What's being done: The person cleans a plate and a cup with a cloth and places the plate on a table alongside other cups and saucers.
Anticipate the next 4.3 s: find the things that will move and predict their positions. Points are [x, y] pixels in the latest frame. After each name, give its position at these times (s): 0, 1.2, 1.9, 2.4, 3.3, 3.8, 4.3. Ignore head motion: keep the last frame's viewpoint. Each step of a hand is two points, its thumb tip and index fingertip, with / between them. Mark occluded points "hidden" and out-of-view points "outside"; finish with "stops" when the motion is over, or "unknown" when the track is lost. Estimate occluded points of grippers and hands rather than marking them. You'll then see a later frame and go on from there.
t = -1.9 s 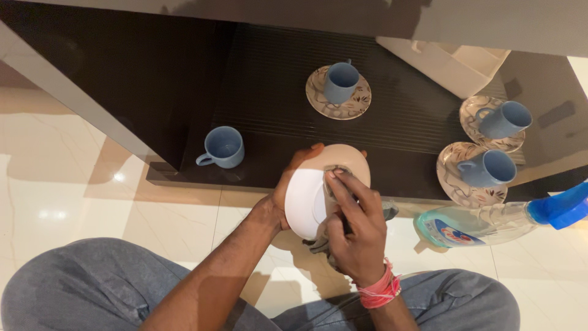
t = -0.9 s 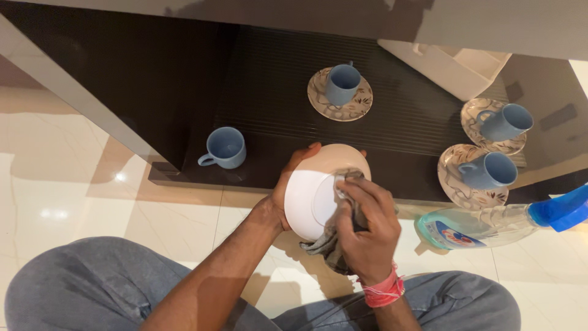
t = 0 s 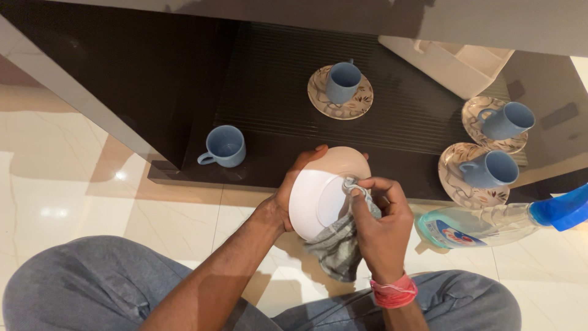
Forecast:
white saucer plate: [329, 192] [329, 193] [330, 196] [316, 182] stops
grey cleaning cloth: [340, 237] [338, 235] [338, 238] [347, 244] [349, 238] [346, 241] [328, 252]
left hand: [322, 142]/[364, 160] [320, 146]/[362, 160] [322, 149]/[362, 165] [294, 134]/[343, 144] [299, 135]/[350, 142] stops
right hand: [355, 193]/[362, 186] [344, 196]/[352, 182] [345, 197]/[349, 183] [332, 220]/[324, 208] [350, 199]/[351, 186] [352, 197]/[354, 184] [322, 216]/[322, 202]

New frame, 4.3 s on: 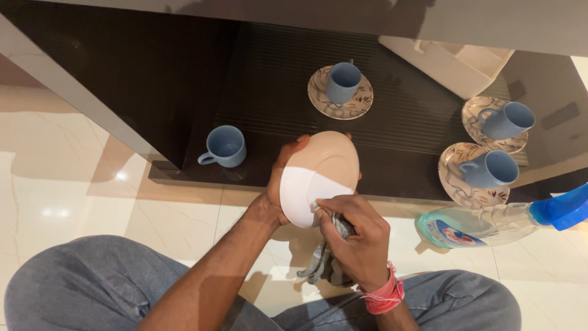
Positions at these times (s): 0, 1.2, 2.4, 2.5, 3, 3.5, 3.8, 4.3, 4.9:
white saucer plate: [320, 178] [328, 189] [319, 183] [321, 183] [329, 191] [330, 189] [329, 187] [331, 185] [324, 178]
grey cleaning cloth: [329, 250] [339, 240] [352, 245] [351, 240] [344, 230] [336, 233] [345, 233] [349, 233] [345, 239]
left hand: [302, 133]/[349, 139] [319, 144]/[360, 155] [302, 137]/[347, 145] [304, 136]/[348, 147] [324, 146]/[361, 158] [323, 146]/[360, 157] [319, 143]/[358, 153] [322, 139]/[360, 151] [310, 133]/[350, 143]
right hand: [323, 214]/[323, 200] [337, 201]/[338, 188] [333, 221]/[326, 209] [342, 207]/[338, 195] [345, 192]/[349, 178] [335, 200]/[337, 186] [349, 195]/[351, 182] [353, 194]/[356, 182] [330, 212]/[324, 199]

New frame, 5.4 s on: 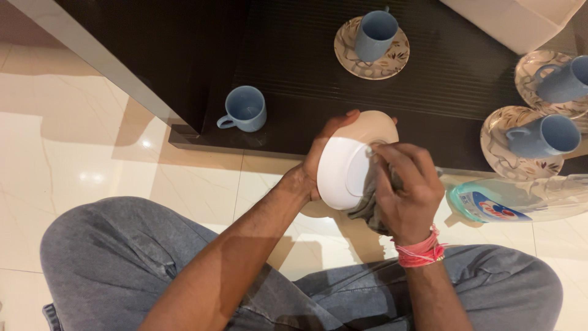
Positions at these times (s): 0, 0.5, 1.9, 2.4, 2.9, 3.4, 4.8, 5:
white saucer plate: [357, 160] [341, 141] [354, 165] [353, 164] [356, 165] [354, 167] [349, 155] [351, 155]
grey cleaning cloth: [372, 198] [371, 215] [378, 196] [360, 201] [368, 196] [381, 199] [355, 213] [361, 213]
left hand: [351, 111]/[393, 125] [320, 93]/[370, 100] [363, 122]/[392, 133] [359, 120]/[391, 135] [366, 123]/[396, 135] [357, 129]/[383, 140] [348, 110]/[384, 124] [348, 107]/[386, 121]
right hand: [380, 162]/[380, 147] [364, 176]/[363, 164] [388, 155]/[391, 143] [361, 170]/[361, 156] [379, 156]/[383, 142] [407, 148]/[410, 136] [345, 183]/[343, 169] [358, 176]/[357, 161]

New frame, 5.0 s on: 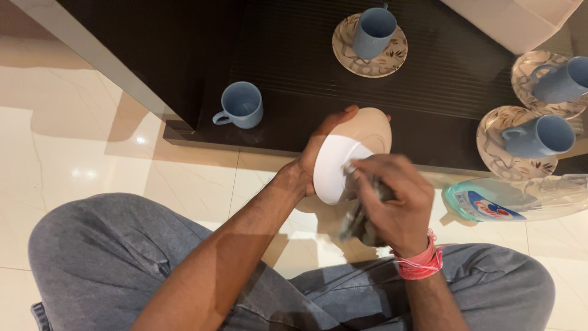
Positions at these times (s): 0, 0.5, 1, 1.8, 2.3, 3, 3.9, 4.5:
white saucer plate: [352, 154] [353, 154] [341, 144] stops
grey cleaning cloth: [362, 213] [361, 203] [367, 213] [357, 212] [346, 214] [373, 209] [370, 198] [366, 210]
left hand: [350, 107]/[387, 122] [352, 108]/[385, 123] [326, 95]/[365, 107] [322, 92]/[361, 104] [317, 92]/[364, 97] [307, 86]/[365, 93] [325, 89]/[374, 98] [327, 92]/[375, 98]
right hand: [360, 176]/[358, 161] [351, 182]/[349, 166] [349, 194]/[344, 182] [344, 192]/[341, 177] [341, 181]/[342, 166] [375, 171]/[377, 159] [374, 167]/[375, 151] [365, 175]/[367, 161]

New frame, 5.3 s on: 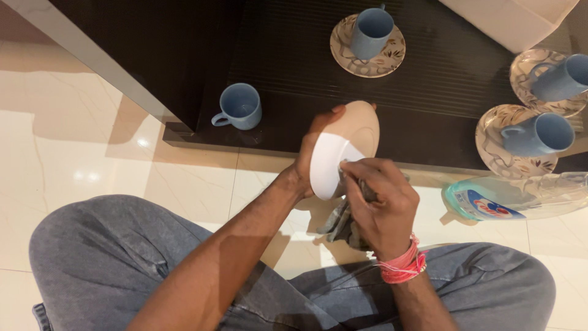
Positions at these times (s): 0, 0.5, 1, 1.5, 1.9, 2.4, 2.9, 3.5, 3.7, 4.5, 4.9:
white saucer plate: [345, 149] [352, 160] [347, 154] [346, 153] [340, 145] [335, 142] [349, 153] [347, 153] [346, 152] [351, 159] [349, 161]
grey cleaning cloth: [347, 216] [365, 203] [352, 196] [371, 203] [368, 213] [346, 233] [351, 206] [361, 220] [363, 220] [371, 198] [368, 206]
left hand: [338, 107]/[375, 109] [358, 126]/[387, 125] [347, 110]/[383, 116] [348, 111]/[383, 112] [332, 102]/[374, 101] [326, 103]/[366, 97] [347, 123]/[382, 116] [332, 105]/[380, 110] [334, 105]/[379, 113] [339, 113]/[385, 120] [342, 115]/[385, 122]
right hand: [348, 178]/[348, 163] [375, 163]/[378, 153] [359, 168]/[360, 153] [380, 159]/[381, 148] [370, 170]/[369, 159] [342, 187]/[340, 175] [363, 163]/[367, 151] [353, 186]/[350, 174] [349, 195]/[344, 178] [381, 156]/[384, 145] [380, 156]/[385, 143]

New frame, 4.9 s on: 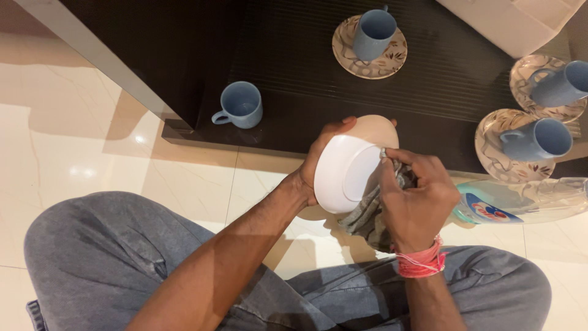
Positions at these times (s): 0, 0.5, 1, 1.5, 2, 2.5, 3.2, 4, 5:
white saucer plate: [356, 164] [351, 159] [354, 165] [342, 157] [354, 177] [350, 163] [335, 145] [350, 158] [345, 156]
grey cleaning cloth: [374, 210] [357, 221] [369, 209] [374, 227] [381, 199] [377, 213] [359, 225] [353, 216] [356, 226]
left hand: [350, 117]/[393, 126] [346, 114]/[387, 123] [353, 119]/[393, 132] [326, 105]/[376, 116] [358, 133]/[389, 159] [332, 111]/[379, 127] [298, 100]/[351, 95] [335, 114]/[374, 118] [331, 111]/[365, 118]
right hand: [388, 160]/[393, 148] [354, 182]/[354, 171] [378, 164]/[382, 153] [358, 198]/[349, 185] [394, 162]/[398, 148] [406, 160]/[406, 150] [375, 176]/[376, 168] [355, 177]/[357, 165] [351, 197]/[339, 186]

